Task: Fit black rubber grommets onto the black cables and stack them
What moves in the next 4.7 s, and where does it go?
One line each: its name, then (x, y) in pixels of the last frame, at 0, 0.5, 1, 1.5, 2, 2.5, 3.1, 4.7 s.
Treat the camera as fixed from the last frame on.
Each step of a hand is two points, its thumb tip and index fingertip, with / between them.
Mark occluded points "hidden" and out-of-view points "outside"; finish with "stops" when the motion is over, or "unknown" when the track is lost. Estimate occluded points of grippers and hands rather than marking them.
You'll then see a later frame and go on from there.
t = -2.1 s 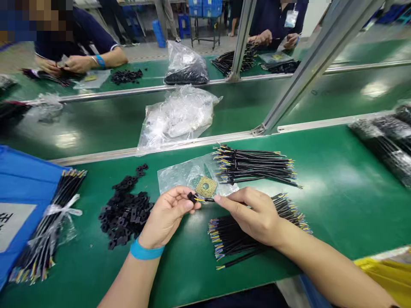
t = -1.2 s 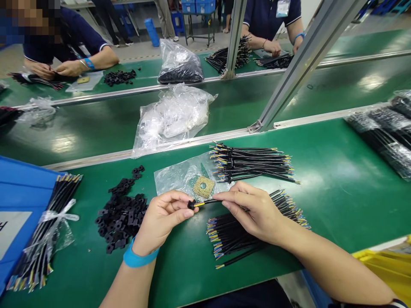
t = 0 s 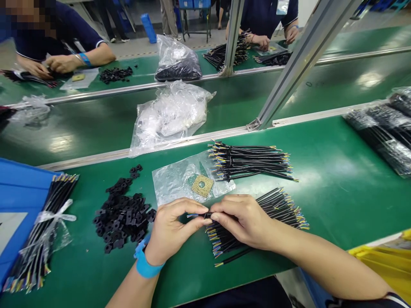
black cable with coloured wire ends: (209, 215) (209, 215) (279, 165) hidden hidden hidden hidden hidden
black rubber grommet: (207, 215) (207, 214) (229, 167) hidden hidden hidden hidden hidden
black cable with coloured wire ends: hidden hidden hidden hidden hidden hidden (250, 193) (209, 208)
black rubber grommet: hidden hidden hidden hidden (155, 187) (146, 184) (167, 193) (198, 207)
left hand: (209, 217)/(207, 214) (209, 224)/(206, 207) (122, 195)/(123, 198) (151, 214)/(150, 213) (151, 190)/(154, 185) (151, 186)/(143, 185) (171, 199)/(166, 190) (200, 212)/(198, 205)
right hand: (213, 216)/(211, 219) (212, 215)/(209, 218) (245, 172)/(230, 166) (226, 213)/(226, 212) (230, 228)/(232, 223) (228, 222)/(230, 223) (223, 192)/(217, 192) (223, 213)/(212, 208)

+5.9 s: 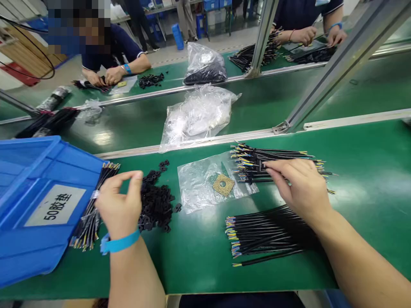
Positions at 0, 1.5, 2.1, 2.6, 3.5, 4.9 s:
black cable with coloured wire ends: hidden (286, 192) (284, 190) (283, 192) (275, 194) (274, 200)
black rubber grommet: hidden (178, 177) (188, 179) (210, 190) (211, 191) (252, 198)
left hand: (138, 174)/(139, 173) (183, 179)/(177, 173) (190, 180)/(186, 174) (213, 190)/(209, 186) (214, 194)/(210, 187) (206, 198)/(192, 172)
right hand: (269, 170)/(265, 166) (246, 191)/(239, 189) (244, 189)/(236, 185) (248, 199)/(235, 192) (250, 209)/(235, 200) (258, 199)/(256, 196)

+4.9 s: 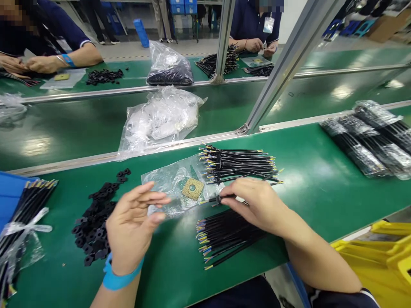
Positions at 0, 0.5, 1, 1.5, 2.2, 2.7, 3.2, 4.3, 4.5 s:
black cable with coloured wire ends: (236, 198) (235, 196) (244, 150) hidden hidden hidden hidden hidden hidden
black rubber grommet: (218, 199) (224, 198) (230, 150) hidden hidden hidden hidden hidden hidden
black cable with coloured wire ends: hidden hidden hidden hidden (208, 207) (246, 193) (201, 193) (199, 208) (199, 215)
black rubber grommet: hidden hidden hidden hidden (140, 189) (154, 188) (170, 191) (189, 209) (190, 217)
left hand: (168, 208)/(153, 181) (163, 200)/(149, 182) (110, 192)/(96, 177) (144, 221)/(141, 218) (144, 193)/(139, 182) (158, 193)/(153, 179) (171, 194)/(171, 185) (197, 214)/(193, 203) (199, 221)/(195, 210)
right hand: (222, 200)/(221, 197) (230, 199)/(229, 197) (236, 152)/(235, 153) (225, 220)/(224, 217) (217, 207)/(213, 207) (214, 195)/(210, 196) (213, 195)/(201, 192) (211, 212)/(204, 207) (205, 218)/(203, 215)

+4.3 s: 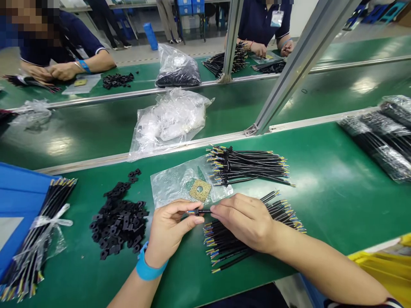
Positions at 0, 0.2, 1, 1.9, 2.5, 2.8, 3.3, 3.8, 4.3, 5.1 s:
black cable with coloured wire ends: (207, 211) (207, 218) (206, 220) (217, 215) (249, 159) hidden hidden hidden hidden hidden
black rubber grommet: (196, 211) (198, 220) (197, 219) (210, 213) (234, 155) hidden hidden hidden hidden hidden
black cable with coloured wire ends: hidden hidden hidden hidden hidden hidden hidden (251, 191) (257, 197) (206, 202)
black rubber grommet: hidden hidden hidden hidden hidden hidden (146, 192) (152, 192) (163, 192) (184, 203)
left hand: (205, 217)/(201, 205) (206, 224)/(203, 213) (208, 228)/(204, 213) (174, 225)/(174, 189) (144, 211)/(146, 211) (145, 206)/(147, 208) (150, 193)/(147, 189) (155, 196)/(153, 189) (165, 197)/(160, 191) (187, 205)/(182, 199)
right hand: (218, 215)/(212, 210) (212, 221)/(211, 218) (213, 226)/(209, 219) (217, 218)/(214, 215) (245, 158)/(237, 153) (231, 191)/(229, 190) (230, 218)/(228, 220) (218, 197)/(217, 198) (225, 198)/(218, 196) (220, 204)/(209, 199)

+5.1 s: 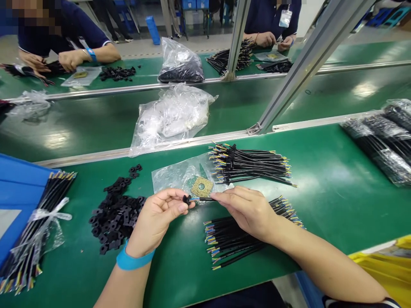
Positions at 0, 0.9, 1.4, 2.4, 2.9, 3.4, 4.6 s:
black cable with coloured wire ends: (209, 199) (211, 215) (223, 215) (261, 159) hidden hidden hidden
black rubber grommet: (187, 199) (205, 215) (212, 214) (234, 152) hidden hidden hidden
black cable with coloured wire ends: hidden hidden hidden hidden hidden (254, 194) (205, 201)
black rubber grommet: hidden hidden hidden hidden (147, 191) (149, 188) (184, 195)
left hand: (190, 202)/(185, 196) (204, 217)/(205, 215) (191, 221)/(182, 185) (139, 203)/(138, 199) (148, 193)/(147, 188) (152, 190)/(151, 186) (187, 198)/(186, 190)
right hand: (224, 201)/(212, 196) (216, 218)/(212, 217) (218, 217)/(215, 215) (248, 161)/(240, 151) (230, 228)/(233, 225) (221, 194)/(217, 196) (228, 203)/(212, 201)

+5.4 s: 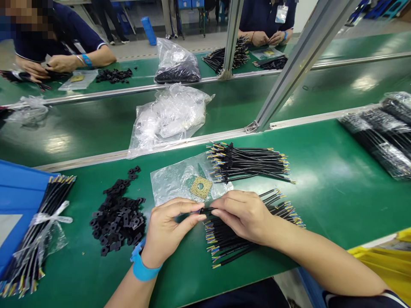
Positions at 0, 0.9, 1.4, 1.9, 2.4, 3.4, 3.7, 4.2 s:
black cable with coloured wire ends: (209, 210) (235, 191) hidden hidden hidden hidden hidden hidden
black rubber grommet: (203, 210) (219, 192) hidden hidden hidden hidden hidden hidden
black cable with coloured wire ends: hidden hidden (221, 211) (255, 193) (257, 195) (202, 201) (206, 197) (203, 204)
black rubber grommet: hidden hidden hidden (152, 189) (160, 191) (184, 198) (190, 204) (194, 204)
left hand: (204, 213)/(205, 207) (118, 193)/(115, 182) (139, 200)/(140, 199) (152, 191)/(150, 188) (166, 193)/(161, 187) (190, 202)/(185, 195) (195, 210)/(190, 202) (198, 210)/(193, 202)
right hand: (215, 211)/(212, 208) (226, 195)/(221, 192) (226, 197)/(225, 195) (220, 194)/(217, 196) (224, 193)/(221, 196) (224, 209)/(207, 201) (226, 203)/(213, 195) (223, 214)/(209, 205)

